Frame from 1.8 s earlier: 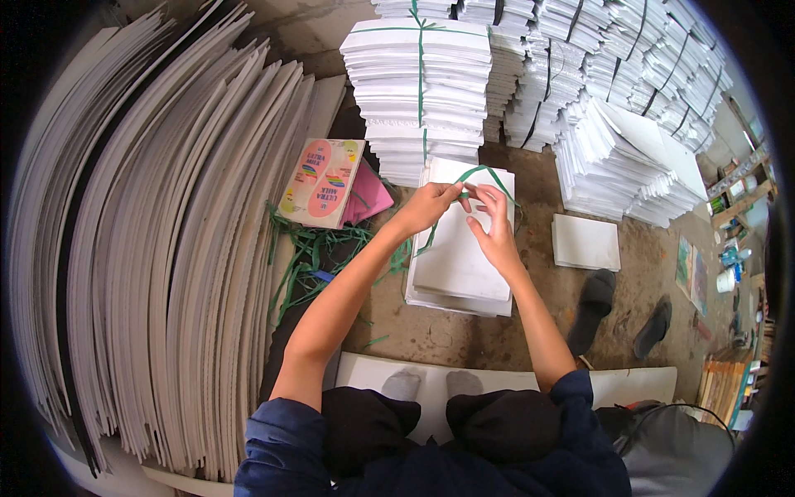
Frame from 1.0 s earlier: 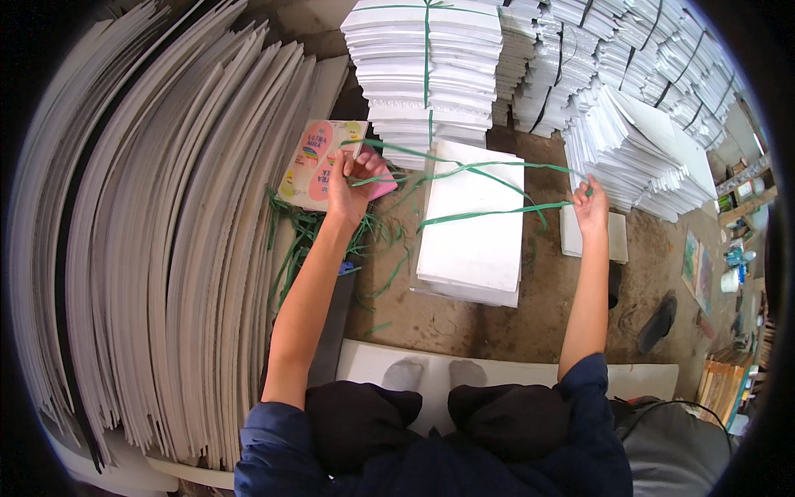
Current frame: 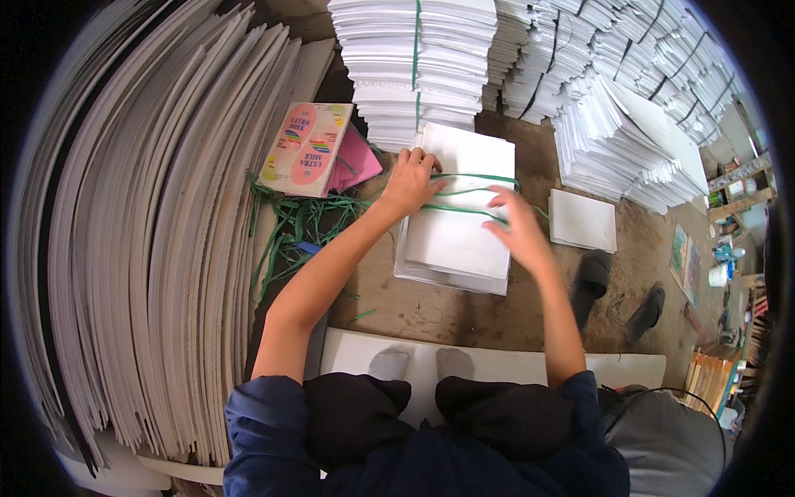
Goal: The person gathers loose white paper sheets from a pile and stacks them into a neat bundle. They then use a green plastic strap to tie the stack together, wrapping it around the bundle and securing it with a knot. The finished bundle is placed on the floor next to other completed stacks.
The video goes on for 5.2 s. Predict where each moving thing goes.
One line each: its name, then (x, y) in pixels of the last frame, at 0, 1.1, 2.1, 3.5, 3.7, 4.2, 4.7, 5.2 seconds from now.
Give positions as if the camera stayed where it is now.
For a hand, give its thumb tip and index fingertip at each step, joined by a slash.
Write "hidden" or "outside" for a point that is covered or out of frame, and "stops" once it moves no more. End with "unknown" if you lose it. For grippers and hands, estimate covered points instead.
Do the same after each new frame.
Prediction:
green plastic strap: (467, 190) (467, 200) (468, 195) (486, 178) (497, 188) (504, 185) (450, 168) (433, 184)
left hand: (440, 181)/(435, 167) (432, 167)/(422, 183) (351, 161)/(345, 176) (453, 169)/(447, 161) (452, 189)/(455, 179) (445, 173)/(449, 175) (380, 130)/(381, 130) (272, 169)/(277, 173)
right hand: (500, 218)/(501, 191) (505, 237)/(513, 226) (598, 156)/(588, 157) (526, 195)/(522, 196) (568, 199)/(563, 195) (598, 172)/(601, 165) (488, 202)/(490, 201) (495, 202)/(497, 213)

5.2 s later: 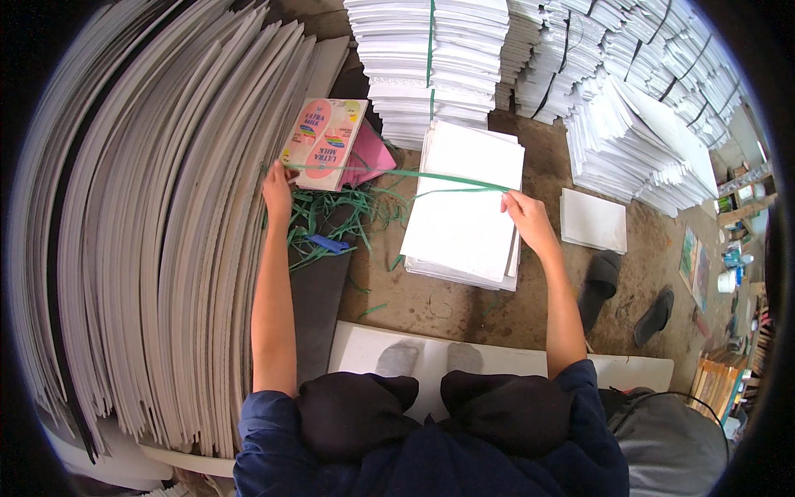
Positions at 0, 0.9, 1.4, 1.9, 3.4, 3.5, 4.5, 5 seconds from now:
green plastic strap: (447, 179) (481, 178) (470, 170) (489, 191) (472, 207) (473, 206) (469, 203) (473, 200)
left hand: (288, 162)/(293, 166) (428, 151)/(423, 164) (454, 177)/(437, 172) (423, 149)/(427, 163) (420, 176)/(420, 172) (417, 182)/(419, 174) (407, 235)/(409, 231) (399, 179)/(405, 183)
right hand: (508, 198)/(510, 209) (626, 167)/(613, 162) (487, 201)/(486, 182) (537, 193)/(538, 206) (534, 181)/(522, 181) (537, 182)/(525, 181) (548, 219)/(544, 218) (541, 228)/(539, 223)

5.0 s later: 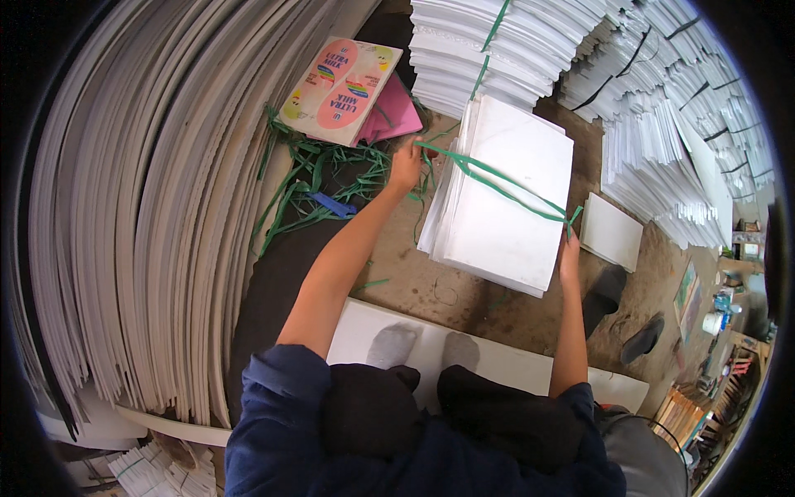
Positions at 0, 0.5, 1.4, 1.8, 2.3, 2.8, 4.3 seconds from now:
stack of white paper sheets: (499, 194) (499, 194) (499, 194) (499, 194) (499, 194) (499, 194) (482, 207)
green plastic strap: (499, 183) (496, 184) (523, 172) (523, 174) (528, 185) (514, 192) (496, 204)
left hand: (422, 144)/(427, 149) (411, 142)/(418, 154) (414, 149)/(410, 126) (480, 161)/(462, 143) (469, 197)/(449, 203) (425, 273)/(423, 279) (429, 248)/(455, 253)
right hand: (562, 228)/(559, 221) (574, 222)/(569, 218) (586, 199)/(603, 183) (569, 191)/(571, 188) (576, 151)/(582, 151) (542, 119)/(541, 120) (557, 173)/(543, 181)

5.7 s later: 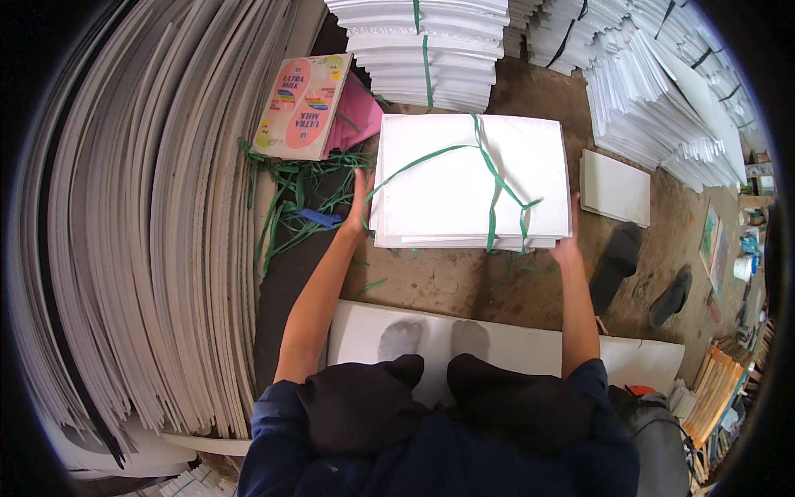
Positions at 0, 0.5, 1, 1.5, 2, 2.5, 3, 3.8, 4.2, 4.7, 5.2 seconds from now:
green plastic strap: (482, 149) (476, 146) (467, 164) (476, 151) (472, 165) (475, 176) (484, 187) (495, 170) (479, 186) (467, 185) (464, 179)
left hand: (363, 167)/(401, 171) (365, 163)/(391, 156) unknown
right hand: (566, 207)/(546, 202) (575, 183)/(546, 179) (557, 195)/(535, 192) (571, 185)/(543, 181) (564, 190)/(540, 189) (512, 209)/(515, 208) (530, 199)/(531, 208) (527, 189)/(518, 203) (496, 282)/(500, 268) (458, 250)/(459, 245) (459, 257)/(456, 261)

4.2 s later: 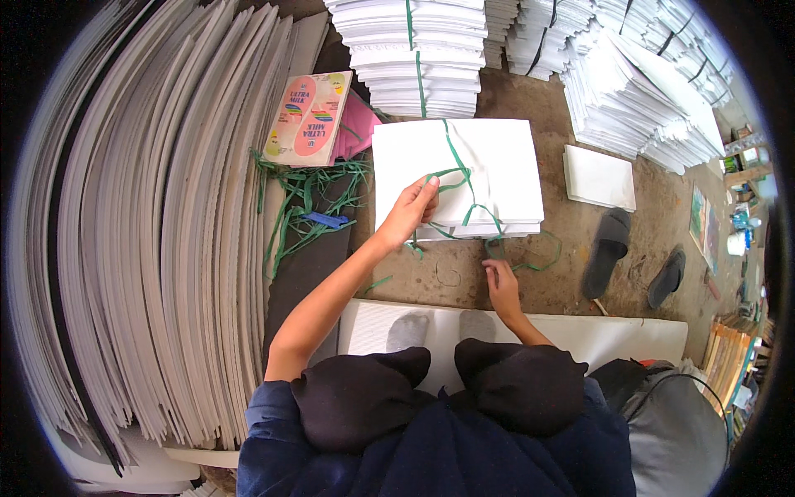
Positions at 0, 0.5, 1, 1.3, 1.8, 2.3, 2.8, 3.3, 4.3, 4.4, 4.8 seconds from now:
green plastic strap: (466, 171) (455, 180) (452, 172) (448, 170) (439, 126) (463, 167) (464, 164) (460, 173) (457, 180) (458, 180) (462, 198)
left hand: (436, 179)/(433, 200) (428, 171)/(422, 196) (421, 166)/(417, 192) (422, 166)/(419, 192) (404, 115)/(413, 141) (299, 162)/(308, 182) (332, 129)/(333, 146) (356, 157)/(349, 161) (321, 162)/(328, 177) (320, 164)/(329, 178) (356, 201)/(362, 215)
right hand: (492, 267)/(494, 254) (453, 246)/(453, 242) (455, 248)/(453, 252) (467, 251)/(469, 247) (522, 147)/(509, 157) (552, 182)/(554, 195) (594, 136)/(590, 158) (568, 149)/(574, 170) (562, 180)/(562, 192) (560, 181)/(560, 192) (551, 207)/(544, 214)

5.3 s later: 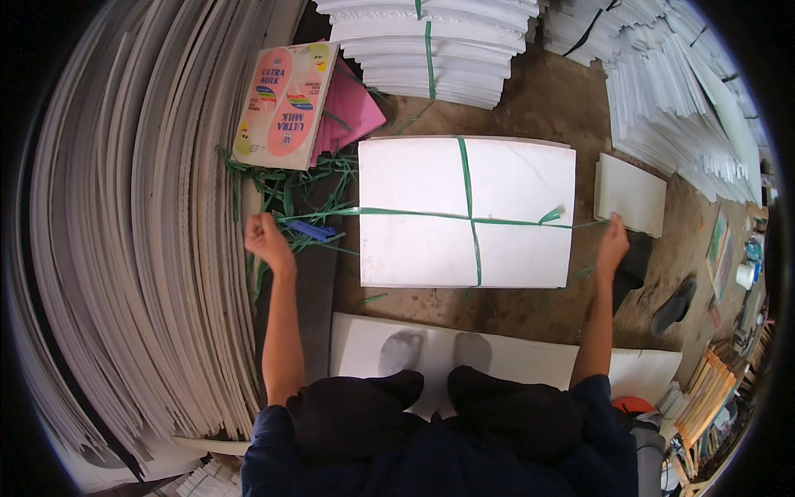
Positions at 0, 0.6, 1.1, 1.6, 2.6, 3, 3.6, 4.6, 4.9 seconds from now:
stack of white paper sheets: (466, 214) (466, 214) (466, 214) (466, 214) (462, 207) (462, 204) (472, 195) (472, 150) (479, 191)
green plastic strap: (472, 219) (471, 215) (471, 227) (469, 215) (467, 209) (467, 206) (482, 122) (477, 143) (449, 180)
left hand: (266, 215)/(264, 235) (313, 215)/(303, 213) (285, 198)/(303, 216) (351, 217)/(336, 213) (383, 220)/(382, 226) (378, 216)/(379, 218) (374, 209)/(386, 207) (387, 214)/(375, 217) (376, 187)/(351, 208)
right hand: (612, 217)/(612, 213) (605, 230)/(607, 219) (642, 229)/(629, 253) (607, 190)/(607, 217) (536, 224)/(525, 218) (543, 225)/(530, 218) (561, 228)/(547, 224) (531, 231)/(540, 234) (563, 210)/(579, 232)

